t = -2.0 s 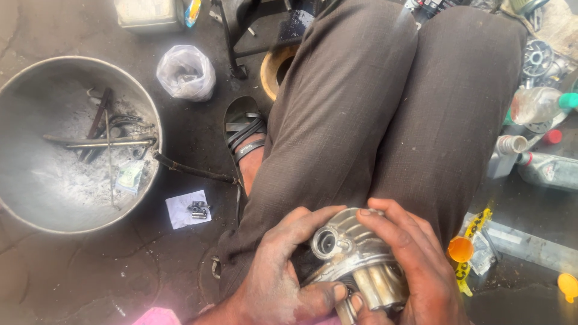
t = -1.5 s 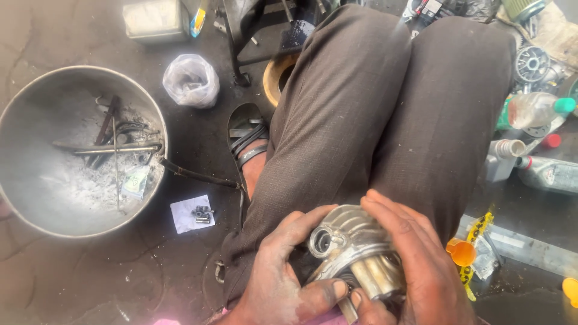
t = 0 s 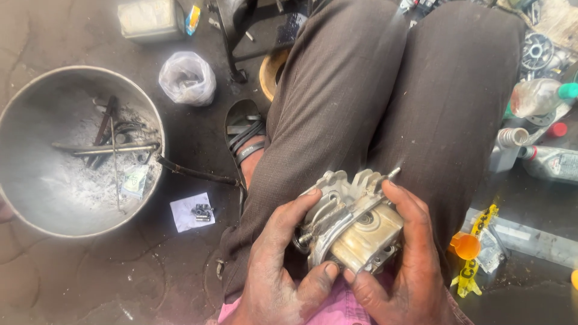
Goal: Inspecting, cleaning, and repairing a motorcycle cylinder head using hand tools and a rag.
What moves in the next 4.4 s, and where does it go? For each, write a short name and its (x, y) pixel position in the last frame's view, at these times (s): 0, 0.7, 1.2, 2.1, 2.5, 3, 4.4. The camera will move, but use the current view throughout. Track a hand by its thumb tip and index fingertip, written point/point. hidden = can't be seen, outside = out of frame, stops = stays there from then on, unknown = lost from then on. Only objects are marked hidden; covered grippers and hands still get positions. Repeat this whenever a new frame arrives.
metal cylinder head: (349, 222) (349, 222) (351, 224) (350, 226) (344, 227) (338, 223) (357, 156)
left hand: (333, 268)/(318, 196) (335, 263)/(314, 196) (334, 264)/(317, 197) (337, 274)/(314, 195) (334, 272)/(311, 193) (324, 263)/(306, 193) (316, 177)/(291, 102)
right hand: (351, 265)/(392, 185) (362, 266)/(388, 191) (336, 271)/(385, 195) (343, 275)/(380, 197) (343, 274)/(374, 196) (336, 267)/(364, 198) (426, 210)/(432, 179)

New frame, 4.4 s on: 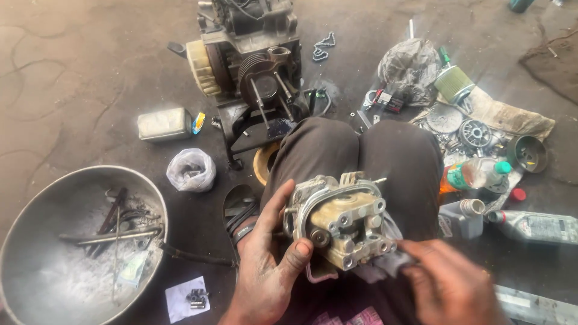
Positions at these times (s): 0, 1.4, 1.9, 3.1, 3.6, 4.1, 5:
metal cylinder head: (340, 224) (312, 202) (330, 197) (334, 203) stops
grey cloth rag: (384, 257) (344, 206) (389, 270) (339, 280) (340, 277) (339, 277) (335, 296)
left hand: (310, 242)/(289, 185) (259, 190)/(271, 170) (287, 182)/(291, 160) (287, 207)/(281, 178) stops
right hand: (410, 268)/(409, 240) (355, 187)/(359, 176) (393, 249)/(387, 231) (341, 247)/(352, 236) (344, 240)/(355, 230) (341, 243)/(356, 241) (342, 235)/(341, 235)

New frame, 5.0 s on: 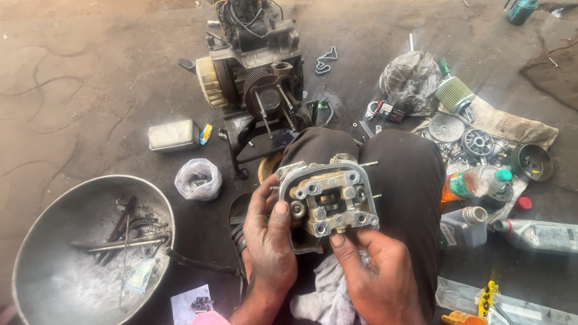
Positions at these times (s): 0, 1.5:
grey cloth rag: (327, 293) (338, 284)
right hand: (333, 233)/(334, 235) (340, 253)/(355, 242)

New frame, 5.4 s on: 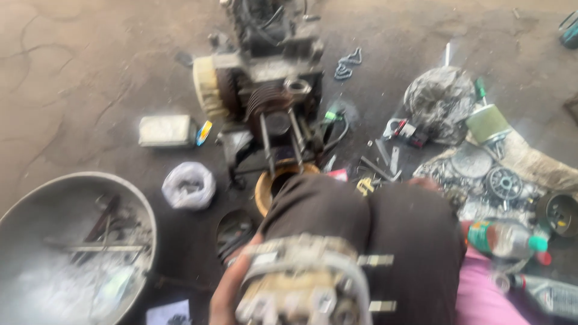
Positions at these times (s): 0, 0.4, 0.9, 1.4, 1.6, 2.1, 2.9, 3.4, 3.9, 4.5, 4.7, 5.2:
metal cylinder head: (303, 284) (364, 274) (379, 286) (369, 286) (371, 277) (381, 281) (363, 287) (367, 323) (362, 316) outside (371, 321) outside
green-handled screwdriver: hidden outside outside outside outside outside outside outside (407, 271) (371, 259) (413, 234) (431, 273)
left hand: (247, 321)/(256, 287) (370, 317)/(301, 212) (377, 321)/(325, 222) outside/(327, 212) outside/(326, 212) outside/(328, 216) outside/(322, 216) outside/(361, 227) outside/(359, 233) outside/(365, 225) outside/(365, 234) outside/(366, 236)
right hand: (439, 175)/(438, 176) outside outside outside outside outside outside outside (353, 249)/(365, 277) (321, 258)/(338, 277) (357, 227)/(353, 265) (391, 245)/(368, 280)

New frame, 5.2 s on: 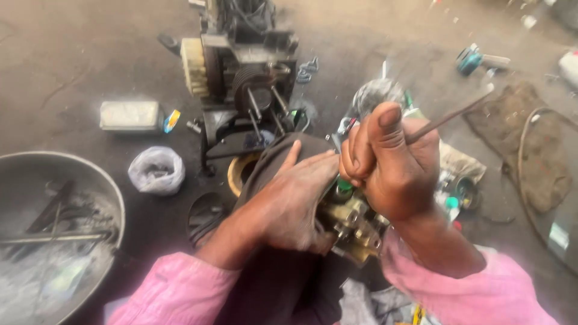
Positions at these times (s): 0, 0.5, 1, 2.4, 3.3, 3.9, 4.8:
metal cylinder head: (353, 223) (357, 217) (360, 212) (363, 207) stops
grey cloth rag: (372, 305) (372, 305) (372, 305) (372, 305) (372, 305) (396, 287) (415, 212)
green-handled screwdriver: (411, 138) (403, 129) (476, 117) (524, 256) hidden hidden hidden
left hand: (333, 244)/(356, 150) (333, 243)/(356, 154) (332, 245)/(352, 153) (340, 240)/(339, 159) (337, 273)/(344, 141) (348, 249)/(362, 164) (344, 245)/(348, 148)
right hand: (387, 118)/(365, 164) (381, 105)/(368, 153) (489, 83)/(424, 148) (512, 236)/(457, 250) unknown

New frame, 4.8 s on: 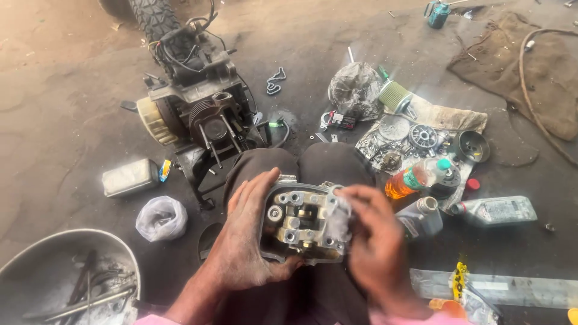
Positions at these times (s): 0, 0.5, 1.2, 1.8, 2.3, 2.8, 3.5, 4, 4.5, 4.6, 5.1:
metal cylinder head: (304, 221) (299, 215) (281, 220) (297, 216) (287, 218) (294, 221) (278, 216) (279, 216) (282, 218) (282, 220) (275, 223)
grey cloth rag: (338, 219) (398, 263) (353, 261) (347, 209) (391, 239) (322, 237) (316, 207) (368, 266) (380, 232) (335, 212) (336, 220)
left hand: (295, 265)/(271, 171) (298, 256)/(228, 153) (242, 228)/(292, 204) (266, 225)/(300, 211) (238, 228)/(306, 206) (257, 236)/(303, 217) (253, 232)/(292, 210) (233, 233)/(298, 206) (236, 236)/(303, 209) (242, 236)/(303, 213) (228, 245)/(295, 212)
right hand: (368, 222)/(354, 200) (418, 261)/(409, 253) (375, 223)/(362, 209) (332, 247)/(320, 230) (403, 217)/(413, 195) (340, 272)/(313, 257) (312, 230)/(296, 202) (386, 269)/(376, 257) (372, 237)/(378, 220) (340, 215)/(341, 192) (340, 226)/(331, 219)

